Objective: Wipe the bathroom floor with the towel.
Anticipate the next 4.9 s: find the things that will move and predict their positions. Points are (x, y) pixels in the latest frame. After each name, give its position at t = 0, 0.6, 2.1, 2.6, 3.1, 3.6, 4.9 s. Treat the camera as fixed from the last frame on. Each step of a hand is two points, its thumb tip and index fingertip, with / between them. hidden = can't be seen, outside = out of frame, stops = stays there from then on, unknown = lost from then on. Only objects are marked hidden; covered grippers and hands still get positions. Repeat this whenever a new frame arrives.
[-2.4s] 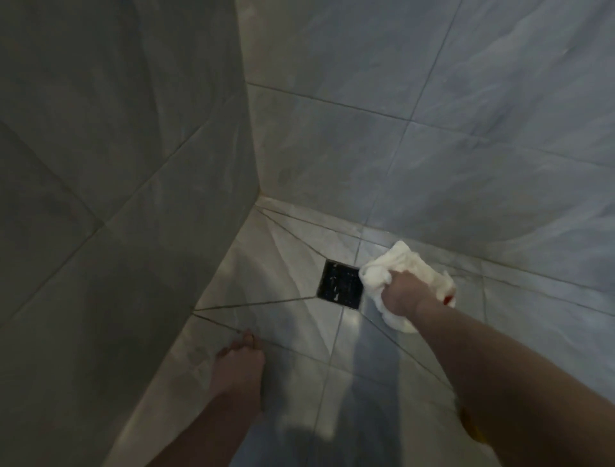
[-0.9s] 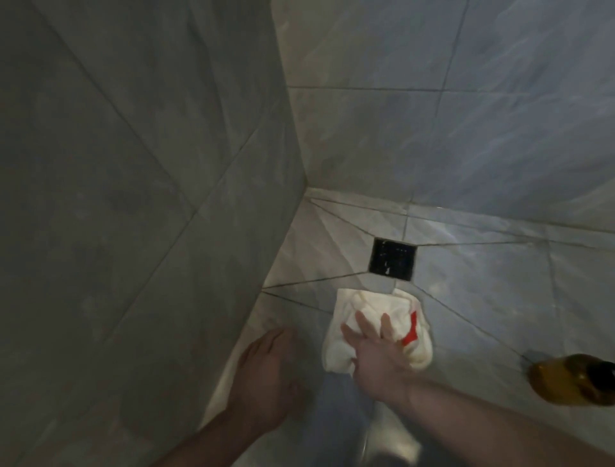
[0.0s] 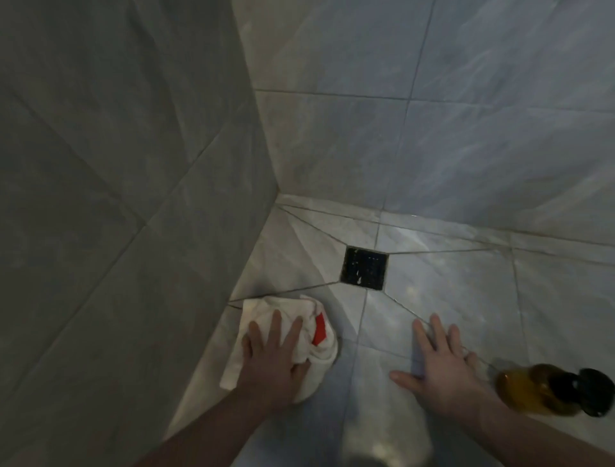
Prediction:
white towel with red patch: (283, 342) (302, 237) (404, 231) (449, 241) (477, 245) (302, 217) (292, 262)
left hand: (308, 360)/(299, 317) (322, 243)/(313, 220) (424, 244)/(418, 219) (478, 253)/(469, 228) (475, 263)/(496, 242) (304, 241)/(308, 215) (304, 282)/(304, 257)
right hand: (389, 367)/(417, 314) (391, 367)/(420, 316) (391, 361)/(417, 335) (396, 356)/(409, 330) (404, 362)/(413, 344) (389, 364)/(423, 315) (385, 363)/(421, 318)

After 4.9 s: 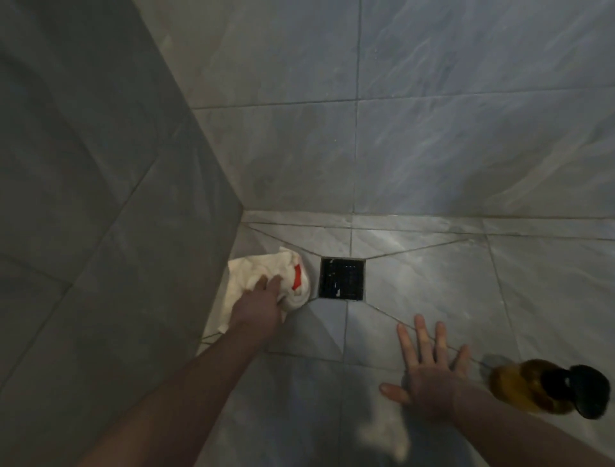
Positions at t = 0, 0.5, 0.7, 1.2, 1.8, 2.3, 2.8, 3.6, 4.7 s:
white towel with red patch: (265, 285) (268, 363) (263, 327) (277, 352) (365, 415) (422, 318) (394, 382) (478, 277) (430, 308)
left hand: (281, 305)/(278, 277) (282, 398)/(284, 353) (275, 349)/(276, 315) (302, 382)/(294, 338) (308, 379)/(315, 363) (261, 428)/(252, 364) (266, 418)/(252, 368) (272, 418)/(252, 349) (264, 422)/(248, 350)
right hand: (375, 381)/(406, 325) (380, 384)/(406, 326) (377, 384)/(403, 325) (379, 384)/(404, 325) (339, 463)/(340, 379) (384, 329)/(405, 291) (356, 435)/(372, 359) (423, 270)/(469, 263) (397, 329)/(406, 292)

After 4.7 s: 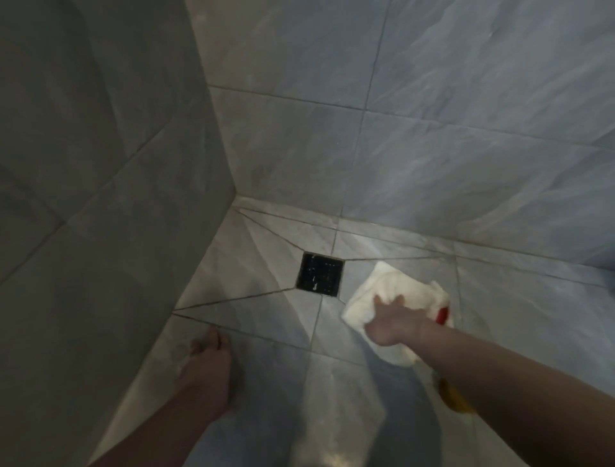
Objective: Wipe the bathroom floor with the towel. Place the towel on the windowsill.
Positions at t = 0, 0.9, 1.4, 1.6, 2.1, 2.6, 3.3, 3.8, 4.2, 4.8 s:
white towel with red patch: (397, 310) (365, 321) (330, 417) (316, 365) (281, 432) (242, 344) (300, 451) hidden hidden hidden
left hand: (224, 396)/(219, 325) (233, 393)/(223, 326) (236, 403)/(217, 338) (238, 403)/(216, 338) (205, 399)/(203, 358) (190, 421)/(184, 372) outside/(211, 382) unknown
right hand: (364, 325)/(377, 293) (339, 343)/(345, 302) outside/(299, 407) (282, 409)/(284, 349) outside/(254, 438) (203, 395)/(209, 328) (296, 452)/(301, 438) unknown

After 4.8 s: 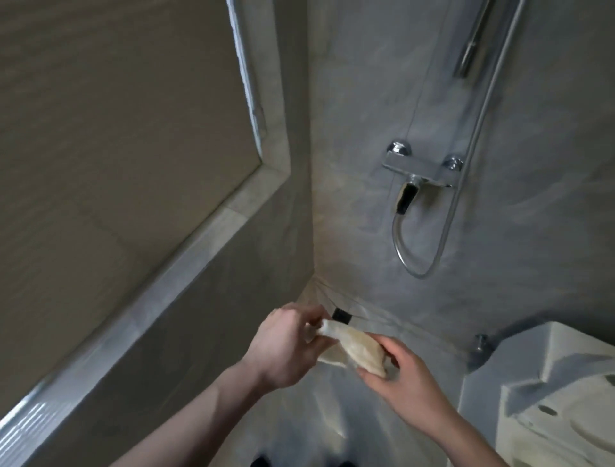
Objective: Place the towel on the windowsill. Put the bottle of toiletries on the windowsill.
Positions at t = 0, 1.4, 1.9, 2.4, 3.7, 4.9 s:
white towel with red patch: (350, 347) (71, 341) (87, 332) stops
dark green pump bottle: (424, 417) (424, 417) (424, 417) (424, 417) (424, 417) (416, 405)
left hand: (338, 334)/(323, 327) outside (66, 384)/(71, 360) (181, 375)/(192, 344) (389, 376)/(390, 365) (383, 366)/(384, 360)
right hand: (357, 372)/(360, 339) (77, 291)/(71, 279) (122, 348)/(105, 327) (266, 351)/(265, 323) (430, 410)/(438, 401) (427, 393)/(425, 387)

